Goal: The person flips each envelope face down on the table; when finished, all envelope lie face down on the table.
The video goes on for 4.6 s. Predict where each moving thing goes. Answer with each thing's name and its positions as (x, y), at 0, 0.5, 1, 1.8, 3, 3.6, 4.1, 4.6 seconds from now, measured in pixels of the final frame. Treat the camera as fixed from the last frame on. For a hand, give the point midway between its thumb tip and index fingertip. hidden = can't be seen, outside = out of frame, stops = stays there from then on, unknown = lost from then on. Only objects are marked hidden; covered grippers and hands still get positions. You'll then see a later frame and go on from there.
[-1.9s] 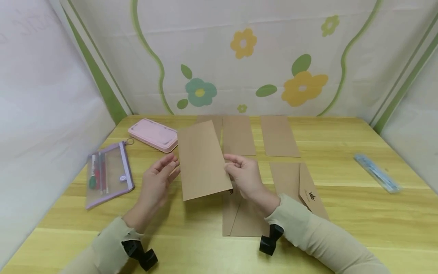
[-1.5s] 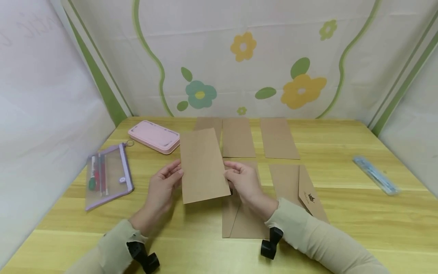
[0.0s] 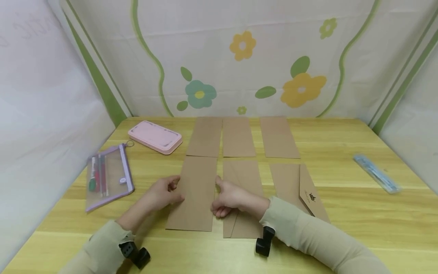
brown paper envelope: (244, 197) (244, 197) (244, 197) (244, 197) (227, 192) (220, 188) (226, 186) (228, 185)
left hand: (180, 189) (188, 174) (217, 172) (227, 180) (210, 169) (208, 157) (222, 153) (225, 153)
right hand: (214, 194) (218, 185) (235, 179) (258, 182) (243, 179) (227, 177) (227, 176) (233, 173)

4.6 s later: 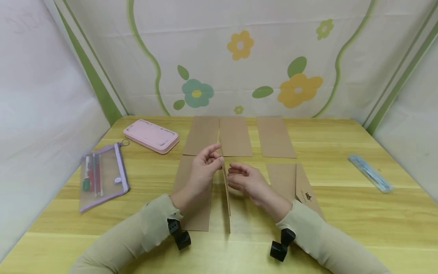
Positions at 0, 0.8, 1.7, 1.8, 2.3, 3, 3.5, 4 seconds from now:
brown paper envelope: (225, 185) (224, 184) (232, 180) (233, 172) (237, 159) (238, 173) (238, 192) (237, 193)
left hand: (222, 152) (220, 151) (225, 152) (224, 152) (209, 156) (216, 168) (219, 185) (218, 188)
right hand: (230, 172) (218, 177) (241, 174) (245, 169) (257, 162) (257, 169) (256, 187) (254, 188)

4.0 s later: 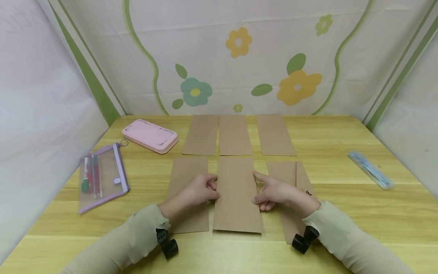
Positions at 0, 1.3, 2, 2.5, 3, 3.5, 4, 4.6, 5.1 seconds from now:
brown paper envelope: (296, 199) (296, 199) (296, 199) (298, 200) (297, 199) (283, 194) (267, 191) (272, 186) (278, 184)
left hand: (218, 188) (246, 179) (271, 184) (281, 186) (278, 180) (264, 174) (253, 167) (265, 158) (275, 154)
right hand: (254, 187) (277, 166) (307, 177) (309, 179) (306, 180) (291, 177) (276, 176) stops

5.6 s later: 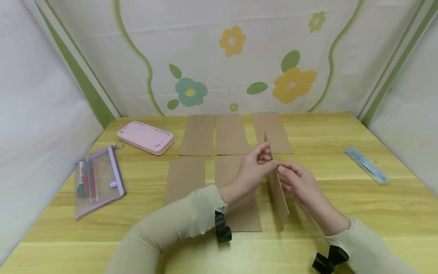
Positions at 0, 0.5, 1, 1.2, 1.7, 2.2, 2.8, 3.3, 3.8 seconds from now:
brown paper envelope: (276, 183) (277, 183) (278, 182) (280, 180) (285, 164) (289, 160) (287, 163) (286, 181) (288, 188)
left hand: (275, 152) (275, 154) (275, 154) (275, 155) (267, 158) (266, 161) (264, 162) (265, 175) (267, 182)
right hand: (279, 166) (275, 174) (283, 181) (287, 181) (305, 165) (312, 158) (306, 161) (306, 178) (307, 184)

